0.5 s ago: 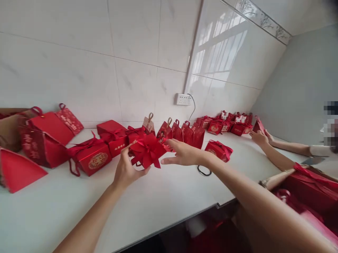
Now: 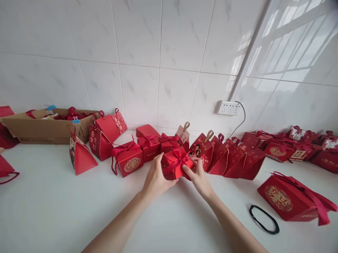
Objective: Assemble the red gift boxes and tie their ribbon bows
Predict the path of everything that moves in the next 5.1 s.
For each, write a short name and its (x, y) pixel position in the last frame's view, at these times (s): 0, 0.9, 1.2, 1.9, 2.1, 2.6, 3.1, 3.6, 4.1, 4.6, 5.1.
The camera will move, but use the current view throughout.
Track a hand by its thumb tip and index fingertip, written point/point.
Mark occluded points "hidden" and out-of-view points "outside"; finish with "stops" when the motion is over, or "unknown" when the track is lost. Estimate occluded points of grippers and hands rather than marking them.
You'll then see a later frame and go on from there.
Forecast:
red gift box with gold emblem and ribbon: (176, 164) (172, 163) (182, 165) (186, 190) (184, 181) (182, 191) (181, 188) (179, 187) (178, 187) stops
left hand: (175, 178)/(164, 151) (162, 158)/(156, 158) (130, 141)/(125, 147) (185, 191)/(188, 169) (189, 187)/(183, 169) (181, 197)/(187, 174) (186, 193)/(179, 175) (179, 181)/(164, 180) (169, 172)/(163, 179) (161, 163)/(159, 168) (163, 178)/(152, 183)
right hand: (184, 163)/(187, 160) (191, 160)/(194, 166) (222, 149)/(224, 154) (211, 154)/(212, 162) (206, 164)/(209, 173) (217, 153)/(218, 161) (224, 148)/(224, 155) (184, 175)/(183, 176) (189, 177)/(194, 183) (194, 171)/(202, 183) (195, 180)/(201, 186)

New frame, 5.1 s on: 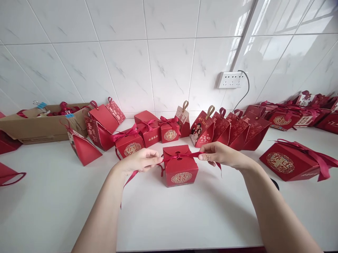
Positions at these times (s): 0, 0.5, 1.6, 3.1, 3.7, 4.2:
left hand: (165, 158)/(155, 164) (163, 156)/(153, 165) (173, 158)/(166, 166) (173, 157)/(163, 163) stops
right hand: (197, 157)/(204, 161) (199, 150)/(205, 158) (185, 150)/(185, 158) (196, 136)/(192, 152) (197, 157)/(193, 155) (199, 150)/(202, 154)

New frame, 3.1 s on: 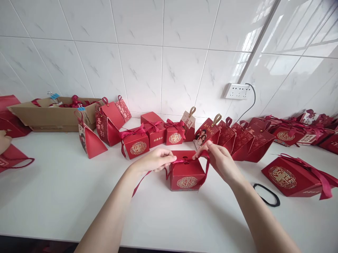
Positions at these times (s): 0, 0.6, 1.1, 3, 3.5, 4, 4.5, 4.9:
right hand: (204, 141)/(198, 156) (201, 161)/(197, 160) (205, 155)/(207, 159) (191, 157)/(190, 159) (196, 150)/(194, 154) (198, 147)/(195, 146) (191, 155)/(191, 156) (187, 156)/(189, 157)

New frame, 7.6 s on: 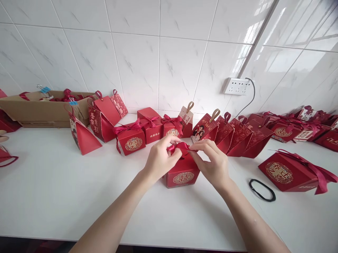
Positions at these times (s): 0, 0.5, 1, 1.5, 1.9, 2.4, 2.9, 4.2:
red gift box with gold emblem and ribbon: (182, 169) (184, 170) (186, 177) stops
left hand: (178, 150)/(180, 146) (186, 149)/(186, 156) (187, 151)/(185, 158) (185, 148)/(185, 154) (184, 149)/(184, 157) (185, 156)/(187, 159) (186, 152)/(186, 158) (179, 160)/(174, 163)
right hand: (192, 149)/(189, 151) (195, 144)/(194, 142) (192, 145)/(190, 150) (189, 156)/(187, 159) (195, 159)/(192, 162) (195, 163)/(192, 165) (188, 161)/(186, 162) (184, 158)/(182, 161)

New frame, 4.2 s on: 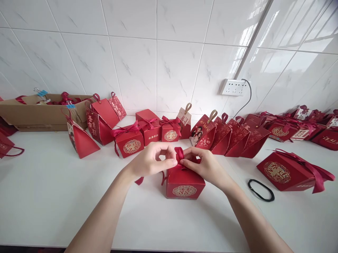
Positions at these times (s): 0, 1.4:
left hand: (177, 162)/(172, 165) (181, 165)/(179, 168)

